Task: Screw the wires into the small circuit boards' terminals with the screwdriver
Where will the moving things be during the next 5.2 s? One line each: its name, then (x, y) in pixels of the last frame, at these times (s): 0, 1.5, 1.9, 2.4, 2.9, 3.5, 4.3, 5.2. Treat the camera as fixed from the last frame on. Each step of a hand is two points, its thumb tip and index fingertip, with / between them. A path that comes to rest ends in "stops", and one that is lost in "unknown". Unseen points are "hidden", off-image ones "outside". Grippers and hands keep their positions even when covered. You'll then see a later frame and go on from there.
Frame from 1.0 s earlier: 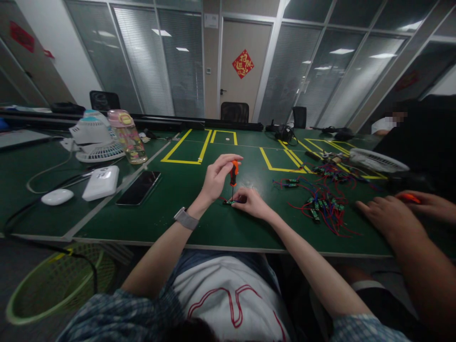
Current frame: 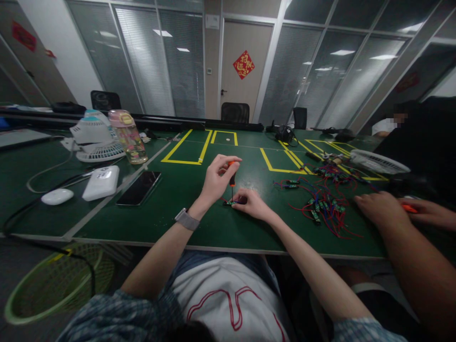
left hand: (237, 164)/(241, 162) (239, 166)/(244, 162) (247, 168)/(250, 163) (245, 164)/(250, 161) (242, 164)/(240, 163) (242, 164)/(243, 159) (239, 163)/(248, 160) (242, 166)/(247, 158)

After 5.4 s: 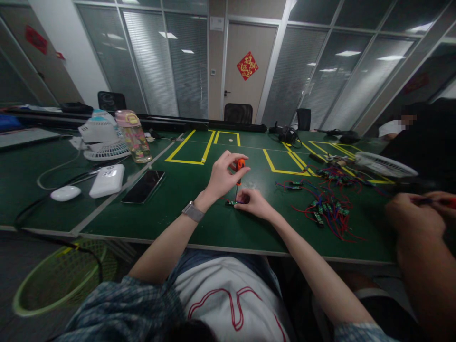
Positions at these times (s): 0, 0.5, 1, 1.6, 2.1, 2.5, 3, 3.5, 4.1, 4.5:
left hand: (248, 168)/(247, 160) (241, 164)/(247, 160) (244, 165)/(247, 158) (244, 164)/(248, 159) (241, 161)/(248, 160) (244, 163)/(250, 161) (241, 160)/(248, 161) (246, 164)/(249, 161) (244, 163)/(250, 158) (247, 167)/(247, 162)

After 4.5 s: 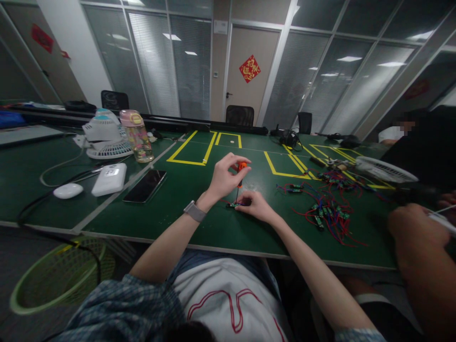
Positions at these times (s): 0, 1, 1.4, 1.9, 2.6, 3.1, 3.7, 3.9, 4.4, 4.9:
left hand: (249, 168)/(249, 164) (248, 166)/(249, 164) (241, 162)/(251, 160) (248, 167)/(249, 164) stops

